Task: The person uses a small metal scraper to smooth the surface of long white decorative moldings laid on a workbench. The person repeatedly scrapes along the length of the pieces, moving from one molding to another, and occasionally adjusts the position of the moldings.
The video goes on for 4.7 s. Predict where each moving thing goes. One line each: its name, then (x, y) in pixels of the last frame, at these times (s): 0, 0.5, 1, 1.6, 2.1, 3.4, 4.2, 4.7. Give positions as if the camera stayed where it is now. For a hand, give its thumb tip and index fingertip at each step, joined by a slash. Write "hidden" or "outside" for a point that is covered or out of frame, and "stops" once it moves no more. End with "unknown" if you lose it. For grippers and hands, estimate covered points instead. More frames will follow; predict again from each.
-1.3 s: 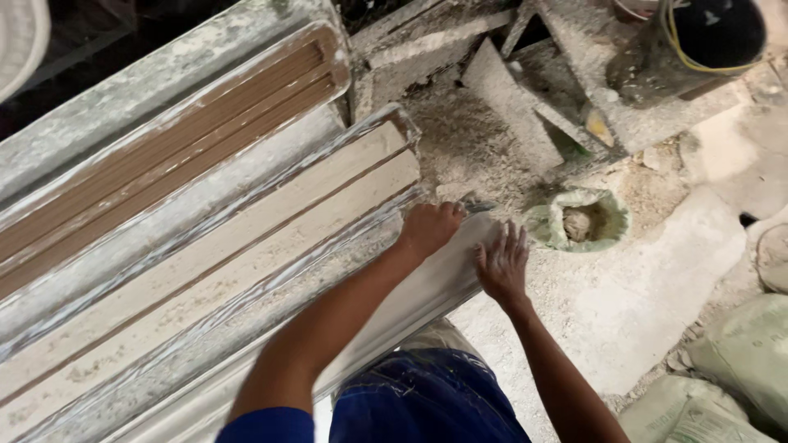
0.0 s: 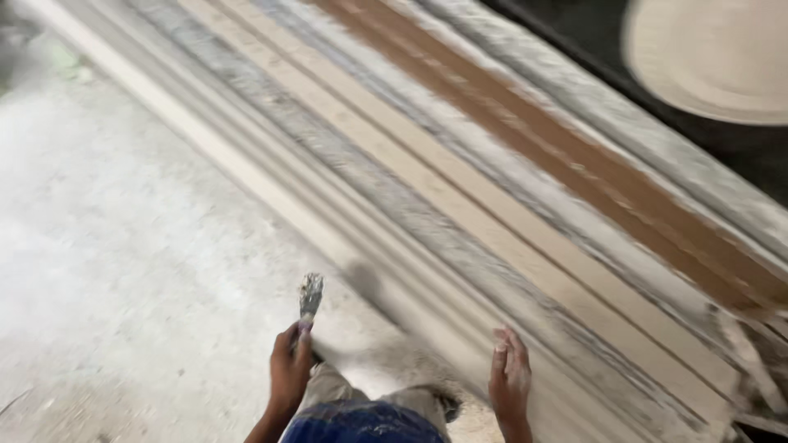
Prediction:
small metal scraper with purple handle: (308, 308) (347, 282) (138, 189) (13, 25) outside outside outside outside
left hand: (306, 329)/(303, 318) (345, 294)/(350, 290) (140, 207)/(140, 194) (18, 38)/(12, 21) (57, 10)/outside outside outside outside
right hand: (500, 342)/(506, 323) (347, 266)/(350, 251) (211, 171)/(218, 176) (63, 26)/(80, 29) outside/(75, 4) outside/(89, 1) (67, 8)/(90, 19) (67, 30)/(86, 43)

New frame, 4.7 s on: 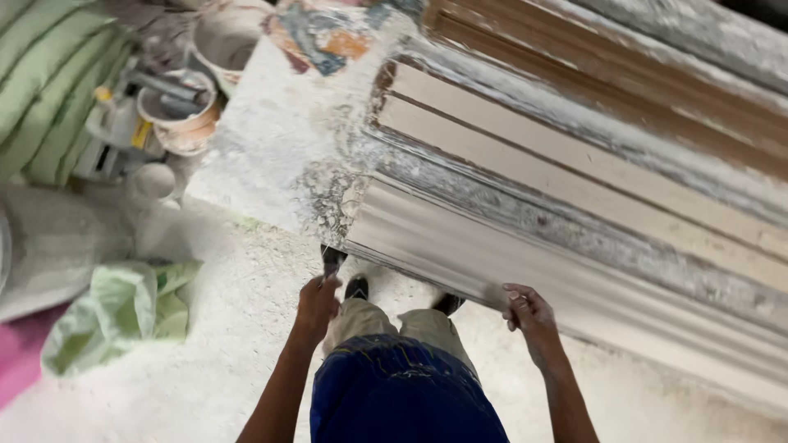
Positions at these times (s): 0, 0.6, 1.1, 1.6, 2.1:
small metal scraper with purple handle: (331, 267) (364, 234) (375, 225) (377, 228) (367, 224)
left hand: (335, 281)/(341, 287) (337, 252)/(348, 250) (337, 238)/(349, 234) stops
right hand: (515, 295)/(507, 289) (516, 309)/(550, 307) (521, 308)/(556, 306) (523, 312)/(557, 310) (524, 313)/(556, 309)

